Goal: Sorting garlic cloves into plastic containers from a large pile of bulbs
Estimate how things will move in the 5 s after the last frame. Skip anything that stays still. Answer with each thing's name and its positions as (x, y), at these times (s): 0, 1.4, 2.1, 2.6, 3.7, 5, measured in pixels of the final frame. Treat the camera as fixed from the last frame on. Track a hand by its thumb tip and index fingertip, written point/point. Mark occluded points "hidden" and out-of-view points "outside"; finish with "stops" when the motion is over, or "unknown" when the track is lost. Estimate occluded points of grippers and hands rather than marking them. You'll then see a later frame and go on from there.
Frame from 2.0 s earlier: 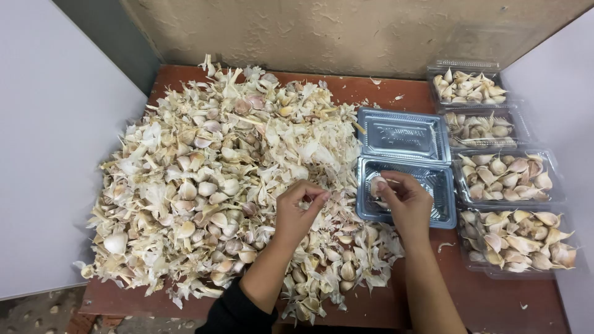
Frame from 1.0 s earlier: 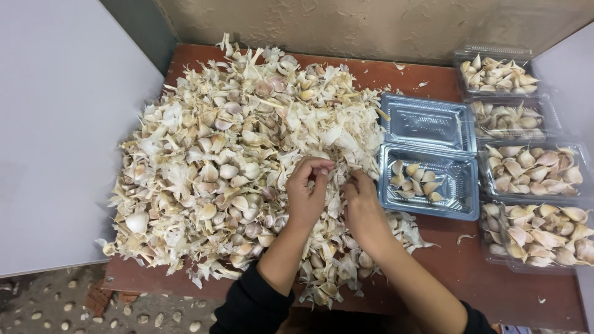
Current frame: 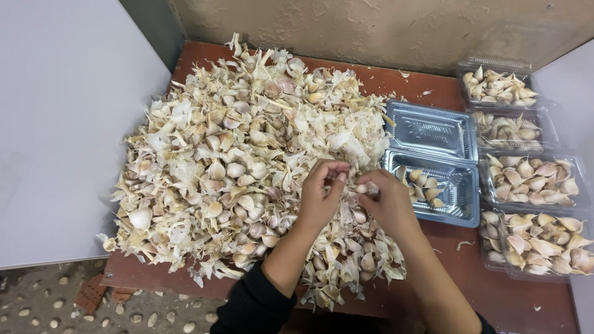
pinkish papery garlic clove: (363, 188) (358, 206) (369, 192) (360, 182) (369, 187) (360, 182)
left hand: (341, 174)/(348, 167) (336, 172)/(338, 165) (347, 175)/(353, 169) (358, 186)/(360, 172) (361, 187)/(365, 176) (358, 183)/(362, 172)
right hand: (359, 197)/(357, 184) (349, 210)/(344, 204) (365, 198)/(360, 192) (368, 182)/(364, 169) (381, 181)/(375, 182) (368, 185)/(366, 184)

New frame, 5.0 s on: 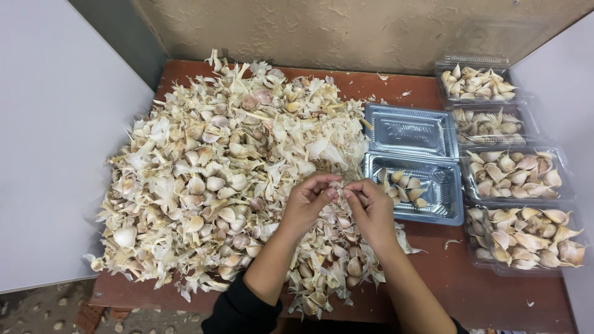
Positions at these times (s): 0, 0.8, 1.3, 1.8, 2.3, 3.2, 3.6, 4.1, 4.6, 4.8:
left hand: (335, 190)/(339, 178) (342, 195)/(339, 180) (335, 190)/(339, 181) (341, 193)/(342, 180) (336, 191)/(335, 181) (333, 189)/(336, 183) (337, 191)/(338, 184) (341, 198)/(341, 188) stops

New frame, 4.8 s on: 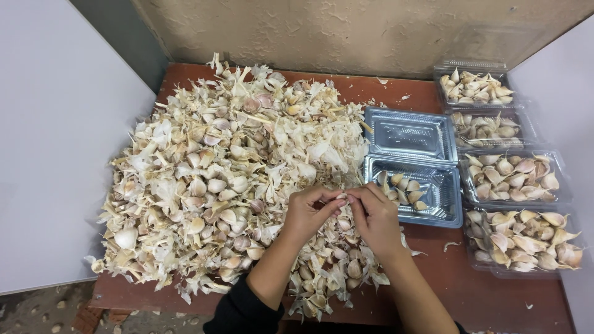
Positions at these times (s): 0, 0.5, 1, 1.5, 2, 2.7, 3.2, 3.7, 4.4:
left hand: (340, 202)/(339, 192) (342, 202)/(342, 192) (341, 202)/(341, 192) (338, 199)/(339, 188) (339, 200)/(339, 191) (338, 197)/(338, 185) (342, 203)/(342, 190) (329, 189)/(337, 184) (334, 192)/(333, 193)

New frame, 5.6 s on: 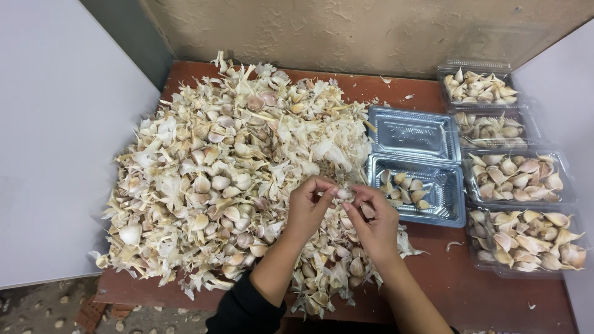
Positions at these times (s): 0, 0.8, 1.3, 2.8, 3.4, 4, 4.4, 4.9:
pinkish papery garlic clove: (343, 193) (336, 191) (334, 192) (386, 172) stops
cream pointed garlic clove: (368, 211) (364, 212) hidden (356, 202) (349, 191) stops
left hand: (335, 187)/(333, 192) (327, 183)/(327, 186) (325, 182)/(325, 186) (352, 202)/(355, 191) (338, 190)/(339, 188) (348, 200)/(345, 188) stops
right hand: (344, 200)/(351, 190) (343, 203)/(346, 197) (350, 199)/(346, 199) (352, 210)/(355, 170) (357, 199)/(355, 189) (358, 194)/(353, 190) stops

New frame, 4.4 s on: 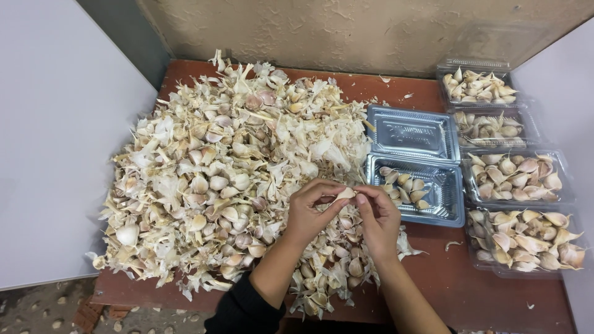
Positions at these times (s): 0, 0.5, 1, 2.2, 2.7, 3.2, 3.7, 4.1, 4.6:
cream pointed garlic clove: (346, 193) (345, 193) (345, 192) (344, 193) (347, 195) (349, 197) (389, 175) (383, 171) (390, 171)
left hand: (347, 198)/(343, 187) (347, 199)/(342, 188) (346, 197)/(342, 184) (344, 198)/(339, 192) (341, 195)/(341, 193) (339, 189)/(338, 192) (330, 190)/(339, 185) (327, 188)/(337, 183) (307, 177)/(314, 172)
right hand: (360, 194)/(354, 189) (361, 194)/(356, 191) (354, 195)/(353, 186) (347, 206)/(349, 187) (347, 202)/(351, 187) (349, 203)/(352, 189) (398, 187)/(402, 178) (383, 197)/(379, 185) (331, 238)/(323, 225)

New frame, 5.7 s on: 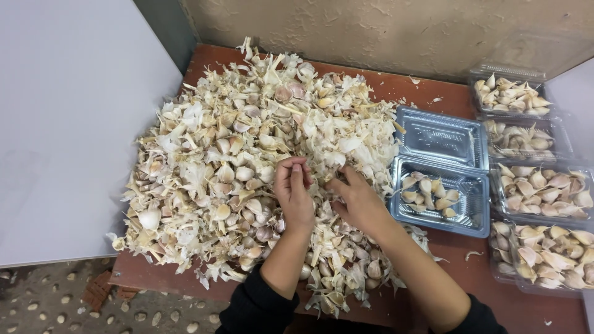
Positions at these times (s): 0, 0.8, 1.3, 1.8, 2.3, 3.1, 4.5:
small pale garlic clove: hidden (358, 184) (373, 184) (360, 190) (370, 192) (373, 196) (377, 196)
left hand: (296, 165)/(305, 162) (327, 170)/(336, 167) (359, 203)/(359, 180) (362, 197)/(365, 185) (368, 198)/(366, 187) (370, 201)/(370, 187) (367, 193)/(364, 190)
right hand: (337, 205)/(330, 190) (343, 187)/(344, 180) (374, 194)/(366, 169) (374, 197)/(375, 168) (383, 208)/(383, 173) (375, 202)/(377, 194) (377, 199)/(379, 193)

